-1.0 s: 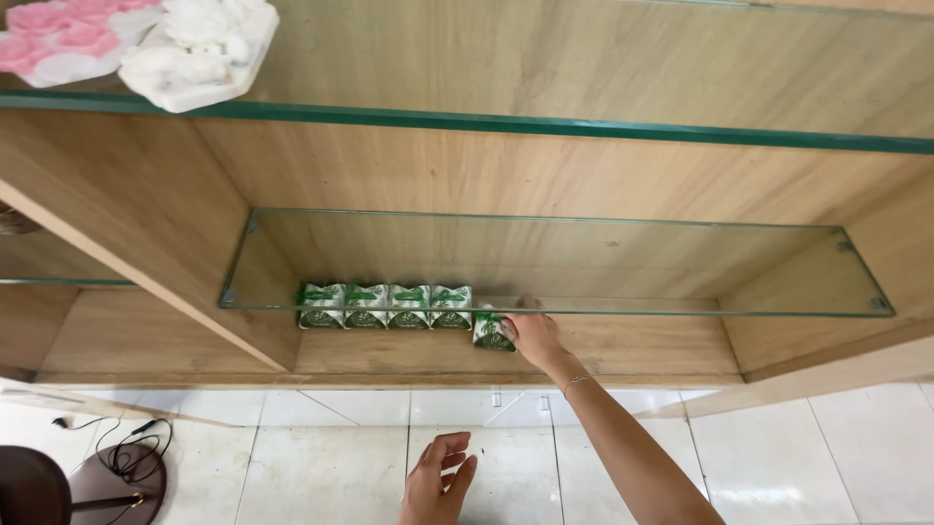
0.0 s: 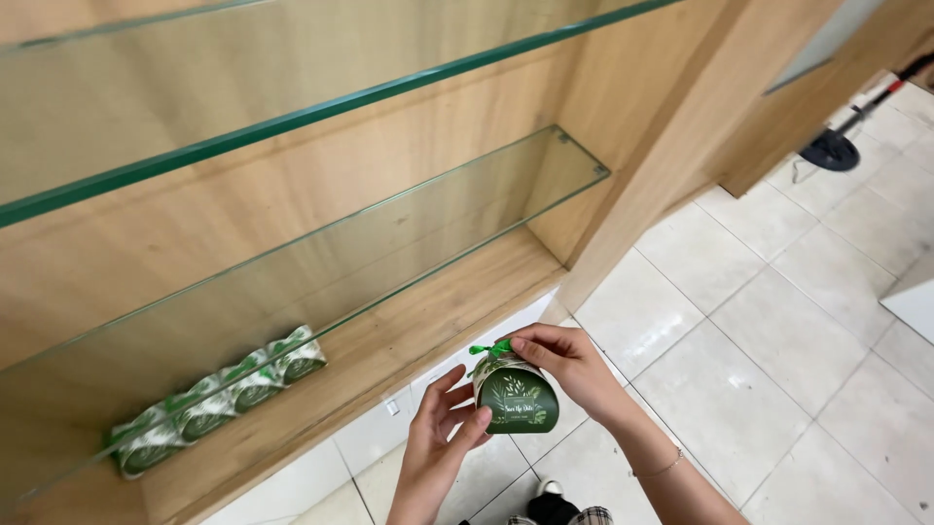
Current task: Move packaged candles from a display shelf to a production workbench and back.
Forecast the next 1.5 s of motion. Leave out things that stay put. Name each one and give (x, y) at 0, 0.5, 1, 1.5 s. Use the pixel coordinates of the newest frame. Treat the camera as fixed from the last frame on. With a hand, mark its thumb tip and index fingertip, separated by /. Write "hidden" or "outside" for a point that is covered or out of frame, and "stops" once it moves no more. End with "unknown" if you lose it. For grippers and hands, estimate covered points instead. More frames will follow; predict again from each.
green packaged candle with ribbon: (515, 394) (654, 377) (744, 362) (844, 294)
left hand: (485, 411)/(465, 370) (623, 388)/(600, 361) (706, 365)/(690, 342) (819, 291)/(797, 282)
right hand: (517, 341)/(501, 348) (727, 377)/(673, 346) (793, 346)/(782, 335) (863, 282)/(882, 282)

